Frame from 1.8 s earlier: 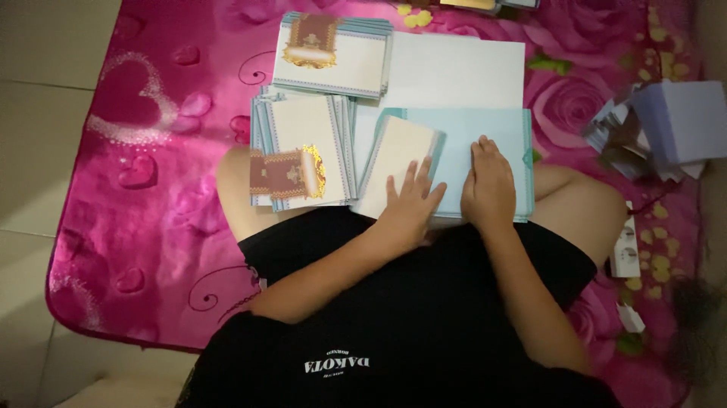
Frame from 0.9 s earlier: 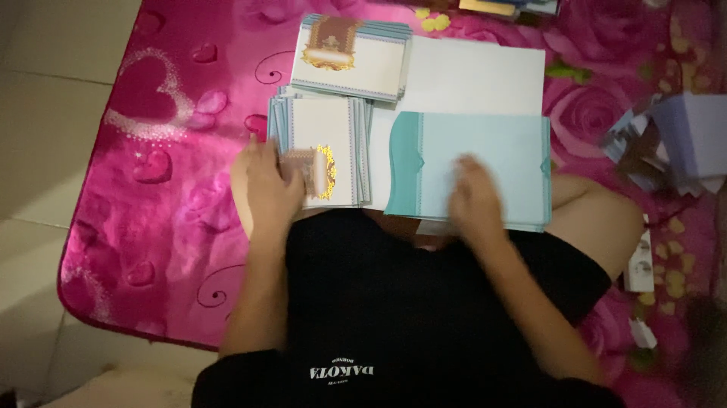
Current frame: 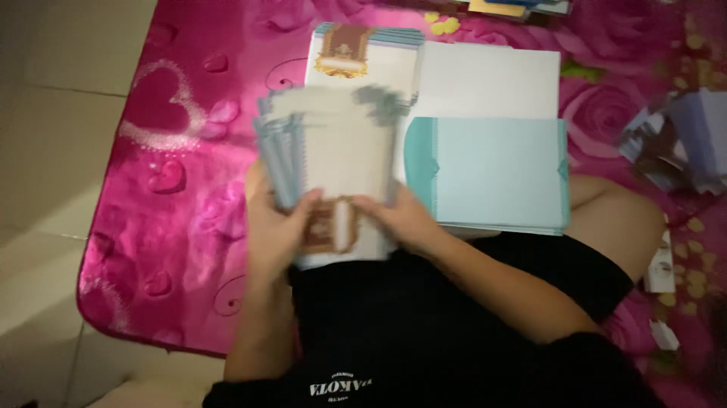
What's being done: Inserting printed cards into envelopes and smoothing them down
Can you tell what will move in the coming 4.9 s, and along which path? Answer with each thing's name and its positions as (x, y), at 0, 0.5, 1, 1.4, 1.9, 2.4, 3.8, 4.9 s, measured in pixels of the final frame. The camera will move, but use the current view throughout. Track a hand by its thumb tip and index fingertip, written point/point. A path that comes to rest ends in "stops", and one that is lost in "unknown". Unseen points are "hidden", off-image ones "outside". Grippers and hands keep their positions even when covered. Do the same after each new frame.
stack of printed cream cards: (334, 172) (503, 192) (538, 178) (518, 157) (494, 173) (488, 175) (363, 66) (501, 111)
stack of printed cream cards: (365, 59) (365, 59) (365, 59) (365, 59) (365, 59) (365, 59) (363, 81) (495, 92)
left hand: (323, 192)/(284, 153) (481, 199)/(458, 131) (462, 192)/(443, 145) (456, 170)/(440, 137) (451, 183)/(446, 148) (445, 186)/(449, 151) (343, 64)/(296, 36) (439, 146)/(405, 95)
right hand: (354, 202)/(369, 180) (507, 199)/(544, 145) (530, 196)/(552, 169) (557, 174)/(576, 160) (495, 191)/(561, 137) (482, 196)/(527, 180) (402, 75)/(411, 72) (516, 159)/(555, 113)

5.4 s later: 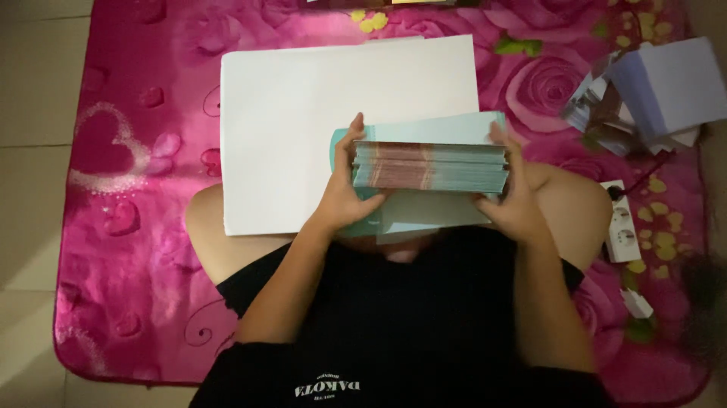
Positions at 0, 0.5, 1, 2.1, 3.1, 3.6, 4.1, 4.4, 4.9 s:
stack of printed cream cards: (429, 173) (415, 173) (426, 172) (427, 177) (320, 96) (272, 73) stops
stack of printed cream cards: (429, 155) (414, 157) (425, 155) (426, 164) (322, 103) (275, 84) stops
stack of teal envelopes: (420, 206) (420, 206) (420, 206) (420, 206) (420, 206) (420, 206) (420, 206) (420, 206) (404, 180)
left hand: (393, 190)/(367, 134) (391, 192)/(366, 128) (393, 194)/(369, 131) (385, 196)/(361, 131) (281, 101)/(251, 89) (246, 76)/(228, 84) (240, 74)/(228, 86) (229, 88)/(190, 75) (359, 181)/(333, 152)
right hand: (470, 194)/(493, 131) (399, 204)/(421, 143) (450, 208)/(483, 136) (453, 202)/(481, 149) (359, 93)/(359, 79) (291, 65)/(308, 67) (293, 67)/(319, 51) (382, 104)/(390, 68) (483, 173)/(494, 176)

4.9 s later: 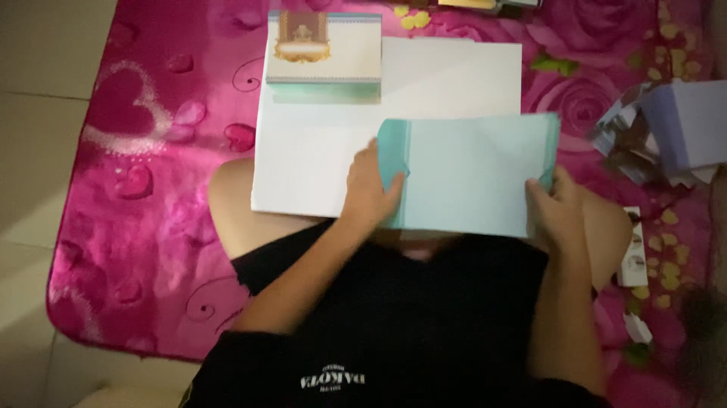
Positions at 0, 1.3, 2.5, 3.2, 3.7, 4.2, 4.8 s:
left hand: (403, 172)/(379, 140) (400, 175)/(373, 133) (450, 166)/(452, 144) (456, 172)/(458, 139) (459, 157)/(466, 126) (454, 154)/(461, 125) (455, 154)/(459, 125)
right hand: (524, 180)/(534, 184) (516, 203)/(528, 189) (470, 210)/(466, 177) (466, 194)/(467, 161) (470, 216)/(464, 180) (470, 184)/(471, 149) (468, 165)/(467, 133)

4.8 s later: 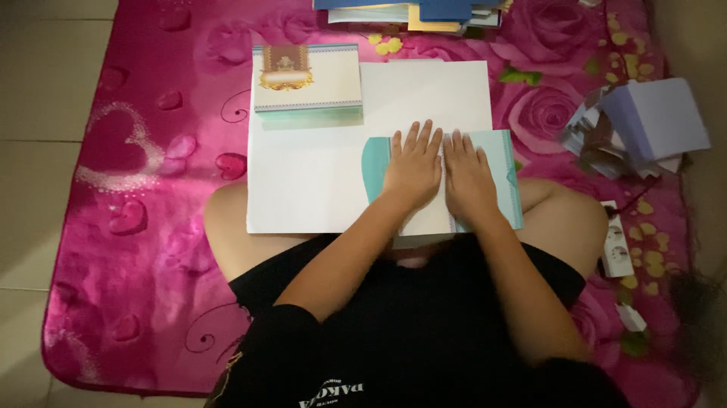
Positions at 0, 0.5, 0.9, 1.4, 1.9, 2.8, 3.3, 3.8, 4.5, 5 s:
right hand: (451, 168)/(447, 139) (448, 162)/(447, 133) (461, 216)/(455, 183) (455, 176)/(455, 144) (449, 156)/(449, 129) (457, 194)/(446, 163) (452, 156)/(447, 123) (456, 192)/(449, 162) (453, 199)/(449, 169) (456, 199)/(454, 169)

